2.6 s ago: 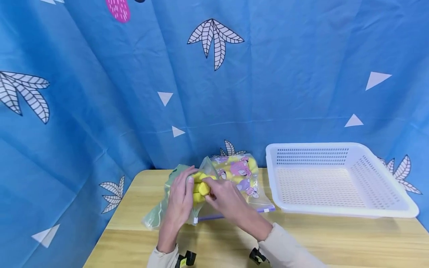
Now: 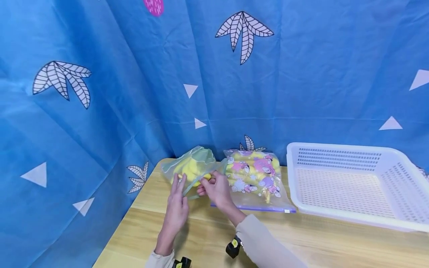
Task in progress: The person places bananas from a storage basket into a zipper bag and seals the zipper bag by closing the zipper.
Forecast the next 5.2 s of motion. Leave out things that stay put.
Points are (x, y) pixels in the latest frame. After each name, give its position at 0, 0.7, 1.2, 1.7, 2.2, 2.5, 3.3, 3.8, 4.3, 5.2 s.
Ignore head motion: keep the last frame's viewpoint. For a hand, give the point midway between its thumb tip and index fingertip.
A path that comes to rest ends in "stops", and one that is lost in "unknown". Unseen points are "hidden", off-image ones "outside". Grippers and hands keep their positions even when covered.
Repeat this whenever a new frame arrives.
bunch of yellow bananas: (194, 172) (188, 176) (190, 171) (194, 176) (194, 176) (194, 176) (194, 176) (189, 177) (184, 180) (181, 183)
green-printed zipper bag: (192, 169) (189, 169) (194, 173) (196, 176) (198, 177) (197, 177) (194, 178) (193, 179) (188, 181) (188, 183)
left hand: (181, 187) (177, 193) (178, 198) (179, 202) (176, 205) (176, 206) (171, 208) (164, 209) (154, 208) (152, 205)
right hand: (199, 179) (191, 185) (188, 187) (196, 195) (188, 216) (184, 213) (173, 214) (183, 211) (192, 209) (214, 209)

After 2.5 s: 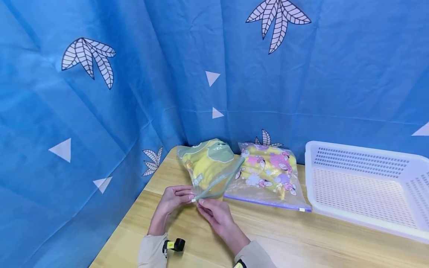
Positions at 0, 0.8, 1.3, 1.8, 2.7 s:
bunch of yellow bananas: (209, 166) (209, 166) (203, 166) (199, 170) (196, 172)
green-printed zipper bag: (211, 167) (208, 168) (207, 169) (202, 171) (202, 172)
left hand: (189, 194) (184, 195) (177, 196) (167, 194) (166, 190)
right hand: (197, 202) (186, 201) (196, 199) (205, 198) (228, 201)

